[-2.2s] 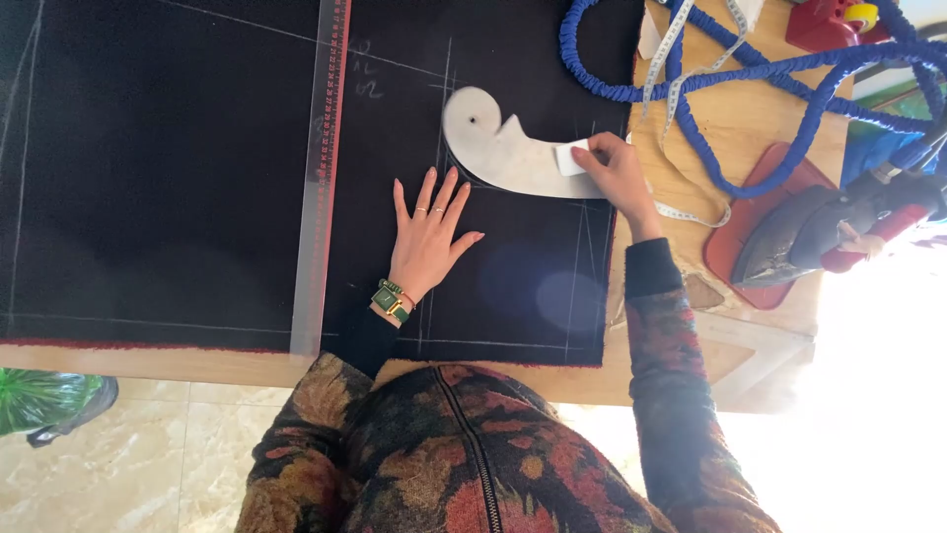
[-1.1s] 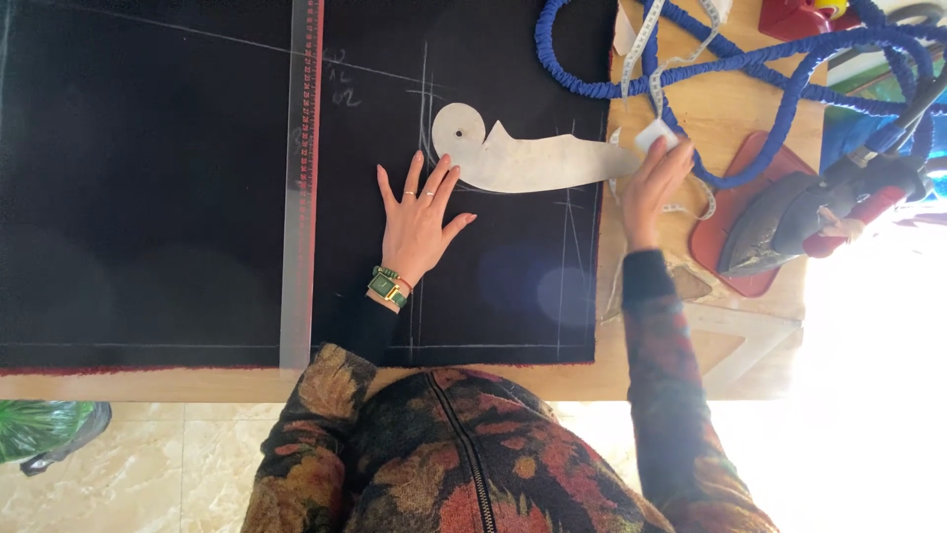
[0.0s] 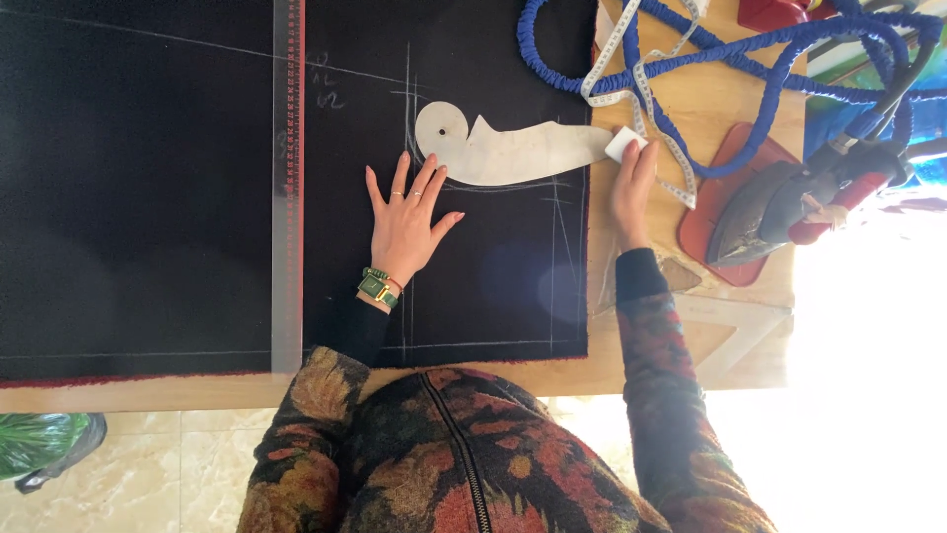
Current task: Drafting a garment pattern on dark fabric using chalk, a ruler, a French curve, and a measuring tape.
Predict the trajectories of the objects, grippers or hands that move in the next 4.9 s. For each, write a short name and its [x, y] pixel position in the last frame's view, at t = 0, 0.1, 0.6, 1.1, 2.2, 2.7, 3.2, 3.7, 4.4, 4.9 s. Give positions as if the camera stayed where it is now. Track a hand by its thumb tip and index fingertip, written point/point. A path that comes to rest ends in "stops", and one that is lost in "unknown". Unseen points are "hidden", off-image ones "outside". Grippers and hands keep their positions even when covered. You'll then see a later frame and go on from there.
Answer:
white French curve: [512, 155] [513, 157] [510, 160] [510, 160] [511, 162] [511, 163] [514, 165] [511, 162] [501, 146] [498, 134]
white square tailor's chalk: [624, 144] [622, 152] [615, 156] [615, 155] [616, 155] [616, 155] [589, 187] [458, 192] [438, 143] [426, 114]
left hand: [463, 210]/[445, 167] [463, 210]/[444, 167] [462, 211]/[441, 167] [445, 201]/[432, 173] [441, 202]/[434, 184] [446, 200]/[436, 181] [460, 176]/[450, 172] [458, 178]/[459, 141] [478, 138]/[462, 150] [420, 118]/[443, 140]
right hand: [629, 140]/[633, 136] [629, 146]/[625, 151] [623, 150]/[620, 158] [624, 149]/[622, 157] [624, 147]/[621, 158] [624, 153]/[623, 160] [597, 184]/[601, 190] [460, 191]/[465, 194] [441, 184]/[438, 175] [428, 219]/[431, 208]

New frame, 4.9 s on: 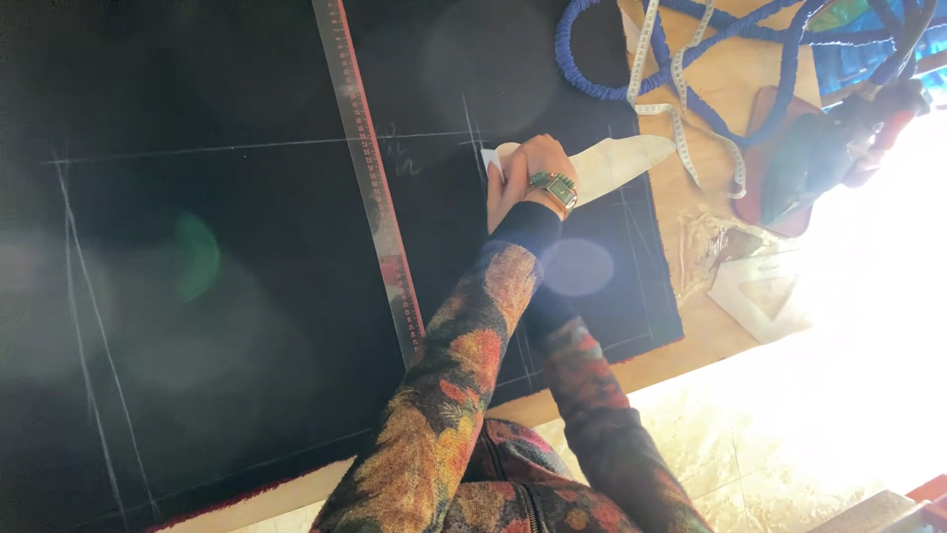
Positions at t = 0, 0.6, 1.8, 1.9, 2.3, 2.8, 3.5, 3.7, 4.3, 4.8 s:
white French curve: [586, 170] [587, 177] [579, 184] [583, 184] [630, 181] [652, 189] [652, 189] [652, 189] [634, 187] [624, 175]
white square tailor's chalk: [490, 158] [581, 301] [602, 168] [604, 166] [656, 165] [516, 178] [507, 174] [499, 159] [609, 165] [656, 183]
left hand: [493, 167]/[519, 182] [560, 198]/[534, 168] [530, 285]/[505, 258] [531, 263]/[508, 235] [519, 232]/[495, 201] [523, 223]/[499, 192] [524, 221]/[500, 191] [524, 222]/[501, 191] [521, 222]/[494, 194] [557, 289]/[537, 252]
right hand: [512, 257]/[515, 246] [587, 307]/[596, 309] [602, 167]/[611, 155] [606, 169]/[611, 157] [662, 169]/[668, 156] [518, 179]/[514, 164] [512, 172]/[509, 159] [505, 153]/[505, 141] [621, 165]/[625, 159] [661, 183]/[670, 176]

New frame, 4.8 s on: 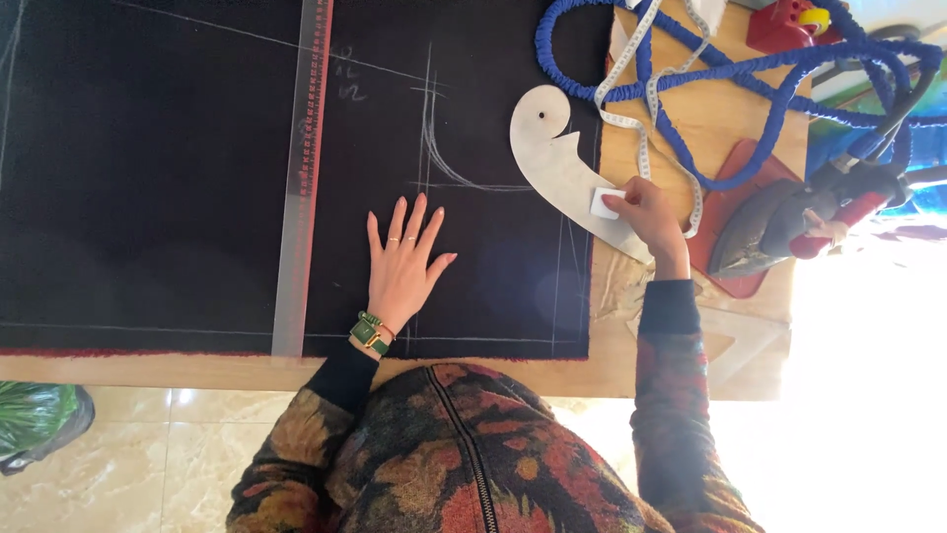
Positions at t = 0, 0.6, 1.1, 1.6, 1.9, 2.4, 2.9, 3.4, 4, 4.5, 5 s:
white French curve: [574, 184] [477, 304] [467, 306] stops
white square tailor's chalk: [607, 203] [504, 286] [497, 288] stops
white measuring tape: [653, 104] [653, 104] [653, 104] [636, 158] [602, 194] [615, 210] [605, 207] stops
left hand: [454, 253]/[444, 209] [405, 224]/[395, 195] [435, 235]/[415, 208] [435, 235]/[419, 208] [446, 240]/[433, 212] [454, 245]/[446, 220] [445, 209]/[438, 190] [437, 122]/[434, 111] stops
right hand: [606, 200]/[619, 198] [501, 284]/[509, 278] [605, 137]/[615, 127] [595, 109]/[609, 102] [526, 227]/[532, 220] [589, 195]/[600, 187] [482, 184]/[489, 190] [442, 149]/[444, 156] [441, 145]/[443, 152] [440, 136]/[442, 143] [441, 133]/[443, 141]

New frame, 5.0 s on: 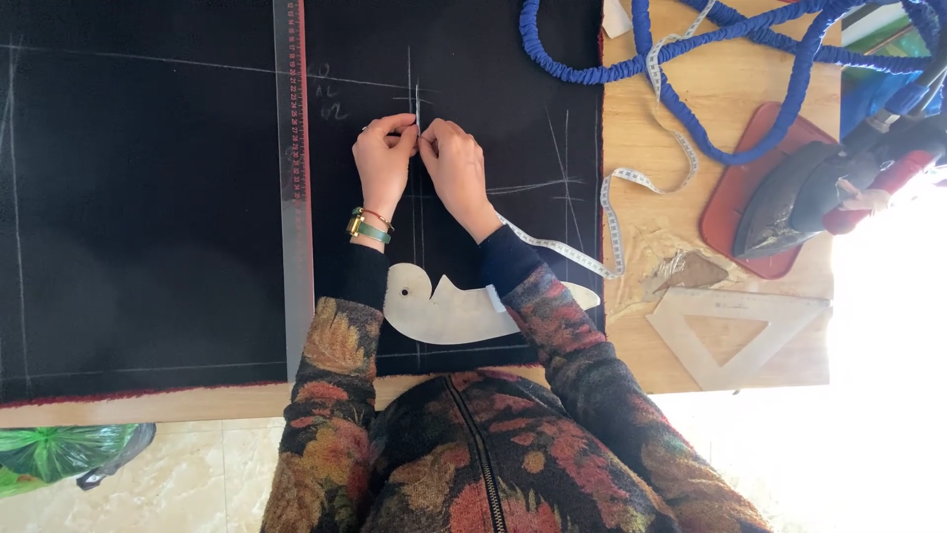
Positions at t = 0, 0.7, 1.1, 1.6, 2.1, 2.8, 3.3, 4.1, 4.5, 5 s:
left hand: [412, 127]/[413, 117] [413, 127]/[413, 116] [412, 126]/[412, 116] [413, 127]/[412, 116] [412, 127]/[411, 117] [412, 126]/[412, 117] [430, 143]/[409, 117] [436, 148]/[406, 115] stops
right hand: [425, 141]/[428, 149] [444, 178]/[449, 163] [445, 179]/[447, 168] [436, 170]/[431, 164] [436, 172]/[434, 167] [434, 170]/[432, 163] [434, 168]/[434, 167] [472, 193]/[472, 190] stops

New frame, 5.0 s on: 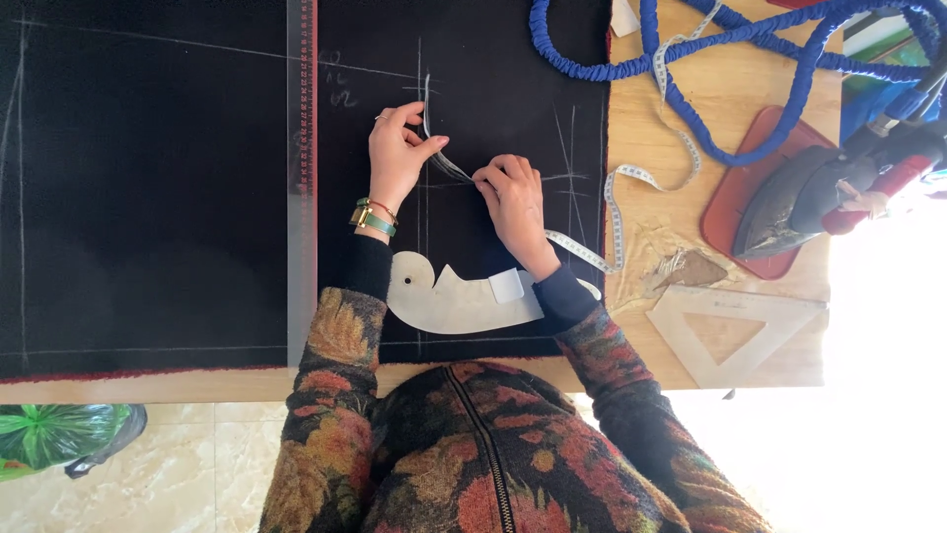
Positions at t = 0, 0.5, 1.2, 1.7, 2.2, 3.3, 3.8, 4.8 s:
left hand: [444, 139]/[421, 107] [442, 129]/[418, 102] [427, 121]/[419, 105] [427, 118]/[424, 108] [430, 117]/[424, 106] [432, 117]/[430, 104] [433, 116]/[430, 103] [462, 168]/[454, 171]
right hand: [480, 183]/[479, 182] [480, 184]/[480, 182] [480, 187]/[480, 184] [483, 185]/[484, 184] [483, 187]/[484, 185] [482, 179]/[482, 177] [482, 176]/[479, 178] [501, 189]/[505, 184]

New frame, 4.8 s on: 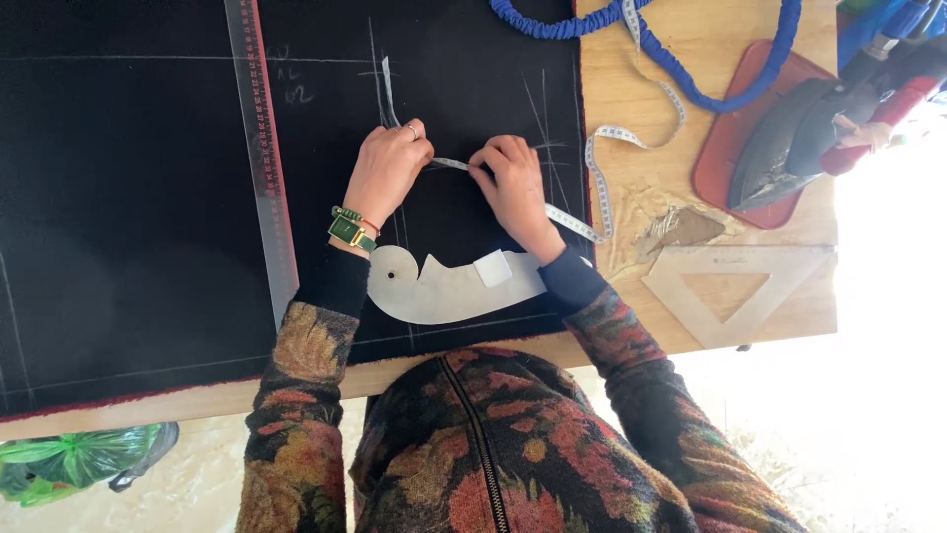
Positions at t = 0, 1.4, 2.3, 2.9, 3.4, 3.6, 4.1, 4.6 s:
white measuring tape: [590, 163] [591, 163] [576, 183] [581, 184] [582, 184] [582, 183] [596, 149] [657, 82]
left hand: [432, 153]/[424, 158] [468, 158]/[456, 158] [471, 159]/[460, 161] [467, 157]/[456, 163] [468, 158]/[458, 161] [468, 158]/[457, 163] [461, 176]/[462, 145] [334, 211]/[308, 196]
right hand: [474, 170]/[478, 164] [477, 163]/[480, 162] [565, 147]/[569, 143] [572, 142]/[571, 146] [577, 142]/[570, 150] [577, 145]/[571, 151] [606, 125]/[599, 117] [542, 185]/[540, 166]

